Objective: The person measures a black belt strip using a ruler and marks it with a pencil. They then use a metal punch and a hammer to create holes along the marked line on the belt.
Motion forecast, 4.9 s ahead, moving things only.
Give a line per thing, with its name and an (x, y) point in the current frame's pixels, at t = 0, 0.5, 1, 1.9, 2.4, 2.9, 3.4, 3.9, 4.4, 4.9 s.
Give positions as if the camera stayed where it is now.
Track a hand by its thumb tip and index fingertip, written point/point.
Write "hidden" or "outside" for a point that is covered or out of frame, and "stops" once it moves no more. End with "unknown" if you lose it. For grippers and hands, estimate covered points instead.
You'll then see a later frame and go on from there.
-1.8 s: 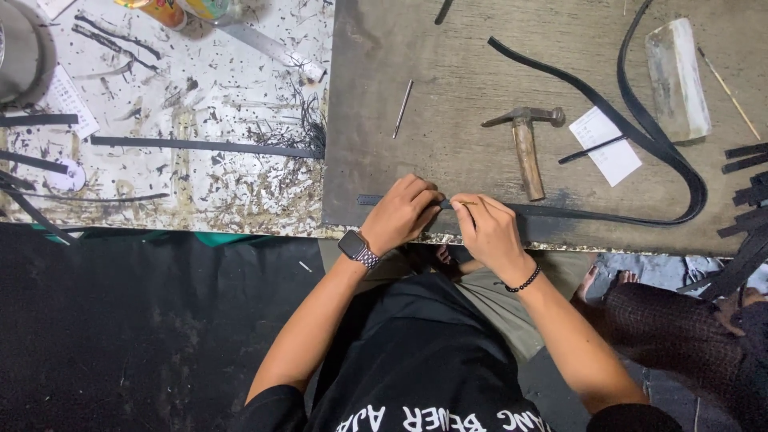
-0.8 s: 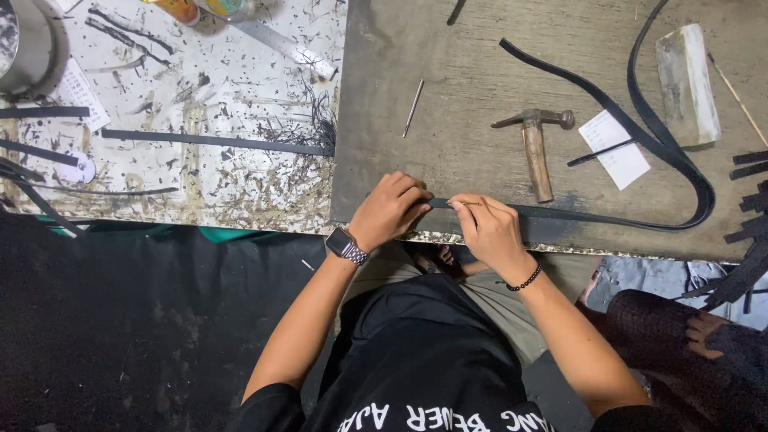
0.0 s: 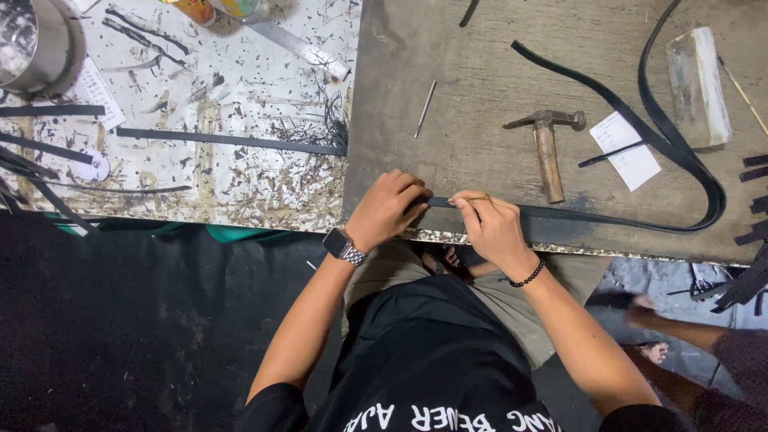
black belt strip: (618, 221) (615, 220) (627, 224) (597, 220) (614, 226) (667, 201) (525, 112) (524, 111) (524, 111) (500, 108)
black belt strip: (672, 134) (667, 133) (675, 136) (689, 137) (686, 124) (745, 119) (645, 104) (553, 89) (681, 74) (673, 79)
thin yellow marking stick: (474, 199) (470, 200) (559, 169) hidden hidden (660, 159) stops
left hand: (425, 204)/(424, 196) (419, 203)/(419, 198) (420, 202)/(419, 197) (425, 204)/(429, 198) (426, 203)/(431, 197) (423, 205)/(425, 196) (424, 205)/(420, 196) (457, 220)/(450, 210) (438, 212)/(429, 199) (430, 225)/(420, 223)
right hand: (456, 200)/(461, 206) (450, 201)/(450, 203) (547, 182)/(534, 194) (643, 167)/(646, 153) (710, 159)/(716, 153) outside unknown

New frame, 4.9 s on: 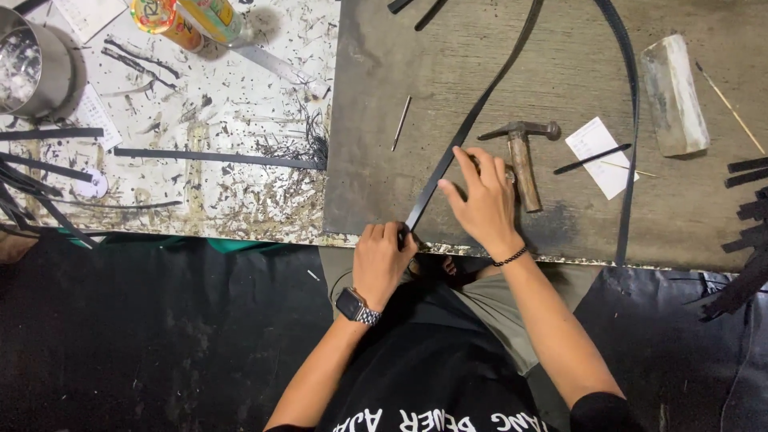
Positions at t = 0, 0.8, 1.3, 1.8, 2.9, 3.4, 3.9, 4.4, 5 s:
black belt strip: (470, 120) (454, 114) (454, 117) (454, 115) (432, 104) stops
thin metal punch: (401, 124) (401, 124) (401, 124) (401, 124) (401, 124) (401, 124) (401, 117) (384, 123) (401, 172)
left hand: (407, 236)/(397, 234) (416, 252)/(421, 261) (410, 257)/(418, 267) (410, 259)/(418, 269) (427, 241)/(427, 241) (426, 233)/(416, 229) (399, 131)/(383, 125) (395, 137)/(389, 132) (411, 177)/(411, 172)
right hand: (444, 181)/(456, 153) (432, 193)/(448, 151) (428, 200)/(445, 156) (432, 200)/(446, 157) (427, 186)/(428, 141) (425, 223)/(426, 144) (425, 224)/(427, 153) (419, 225)/(428, 152) (424, 213)/(428, 144)

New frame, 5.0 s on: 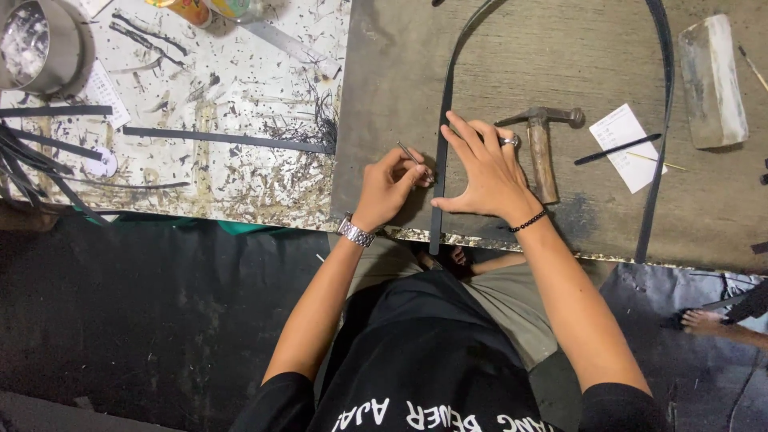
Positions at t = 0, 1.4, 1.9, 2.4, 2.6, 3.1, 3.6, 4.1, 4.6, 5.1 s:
hammer with wooden handle: (541, 146) (541, 146) (551, 146) (529, 222) (502, 193) (534, 154) (534, 154) (534, 154) (537, 145) (494, 186)
thin metal punch: (413, 160) (429, 173) (442, 177) (449, 180) (450, 181) (447, 183) (423, 160) (427, 161) (442, 166) (448, 169)
left hand: (422, 166)/(423, 160) (438, 181)/(435, 179) (436, 184)/(445, 180) (433, 184)/(447, 182) (434, 183)/(446, 182) (442, 186)/(445, 182) (430, 160)/(427, 164) (434, 162)/(431, 167) (435, 173)/(444, 168) (434, 176)/(449, 168)
right hand: (435, 203)/(442, 131) (435, 204)/(443, 130) (539, 170)/(550, 164) (500, 240)/(505, 240) (494, 217)/(504, 217) (442, 204)/(441, 161) (427, 211)/(443, 161) (428, 213)/(445, 163) (519, 164)/(553, 153) (493, 204)/(505, 194)

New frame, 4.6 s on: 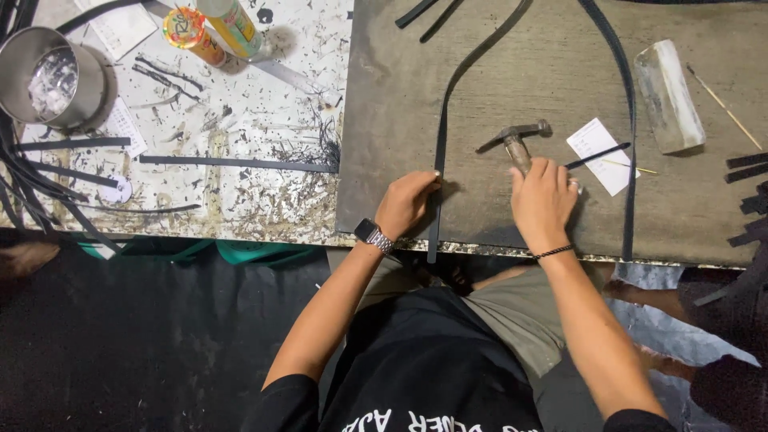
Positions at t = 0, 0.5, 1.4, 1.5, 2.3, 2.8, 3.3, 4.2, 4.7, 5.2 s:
hammer with wooden handle: (520, 154) (485, 189) (504, 162) (504, 162) (550, 207) (500, 146) (506, 156) (506, 153) (481, 178) (510, 152)
thin metal punch: (437, 176) (442, 179) (424, 163) (424, 163) (441, 169) (441, 169) (417, 157) (434, 169) (441, 172) (434, 170)
left hand: (430, 184)/(439, 178) (430, 187)/(443, 179) (426, 164)/(428, 166) (429, 165)/(430, 168) (431, 180)/(442, 170) (434, 179)/(442, 170) (420, 157)/(423, 161) (434, 178)/(437, 174) stops
right hand: (505, 173)/(535, 162) (485, 207)/(495, 198) (430, 210)/(441, 173) (431, 211)/(442, 173) (521, 202)/(512, 198) (469, 179)/(481, 156) (432, 210)/(440, 173) (496, 173)/(526, 151) (478, 198)/(491, 198) (436, 197)/(440, 171)

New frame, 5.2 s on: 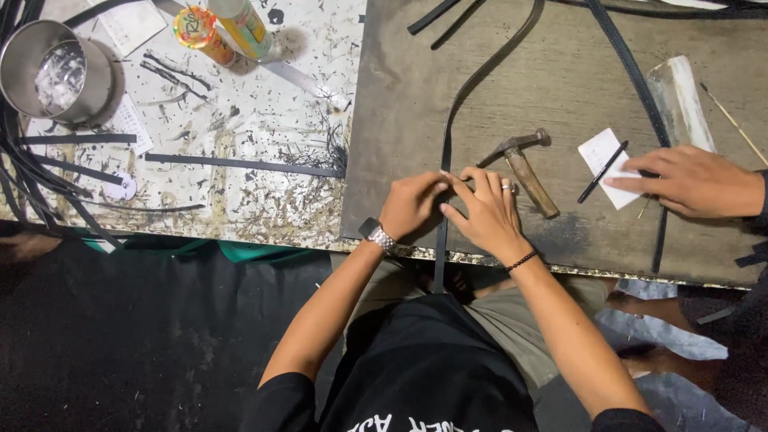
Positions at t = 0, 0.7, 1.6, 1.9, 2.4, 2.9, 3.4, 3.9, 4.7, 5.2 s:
hammer with wooden handle: (522, 168) (522, 168) (522, 168) (536, 150) (521, 182) (512, 169) stops
thin metal punch: (444, 180) (425, 166) (437, 174) (446, 178) (448, 181) (422, 168) (425, 166) (428, 166) (434, 170) (423, 164)
left hand: (442, 183)/(446, 181) (427, 164)/(432, 167) (440, 181)/(442, 179) (438, 186)/(447, 180) (437, 187)/(449, 181) (421, 160)/(426, 168) (429, 164)/(433, 161) (433, 166)/(434, 166) (440, 174)/(440, 178) (425, 164)/(429, 165)
right hand: (444, 207)/(450, 180) (440, 217)/(446, 175) (465, 201)/(477, 172) (530, 175)/(534, 175) (505, 194)/(522, 196) (441, 207)/(444, 178) (438, 218)/(446, 178) stops

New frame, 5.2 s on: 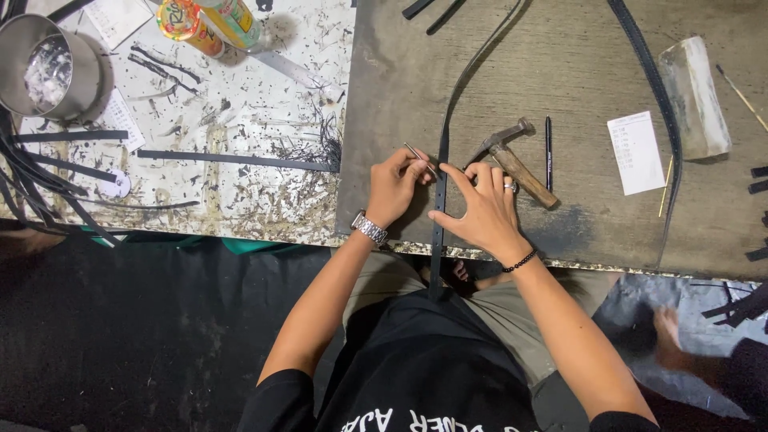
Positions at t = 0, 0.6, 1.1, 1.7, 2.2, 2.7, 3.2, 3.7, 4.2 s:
hammer with wooden handle: (512, 163) (512, 163) (513, 157) (526, 171) (522, 159) stops
thin metal punch: (420, 158) (428, 161) (446, 170) (448, 170) (431, 158) (412, 152) (421, 153) (423, 153) (434, 161)
left hand: (423, 158)/(426, 160) (432, 165)/(434, 165) (434, 180)/(444, 173) (436, 178)/(446, 173) (435, 163)/(438, 169) (406, 140)/(414, 148) (419, 146)/(423, 149) (425, 151)/(427, 153) (431, 166)/(438, 164)
right hand: (433, 214)/(444, 171) (433, 213)/(444, 170) (513, 173)/(531, 164) (516, 189)/(535, 187) (442, 196)/(443, 164) (438, 203)/(443, 161) (436, 209)/(441, 161) (435, 210)/(441, 161) (489, 178)/(507, 151)

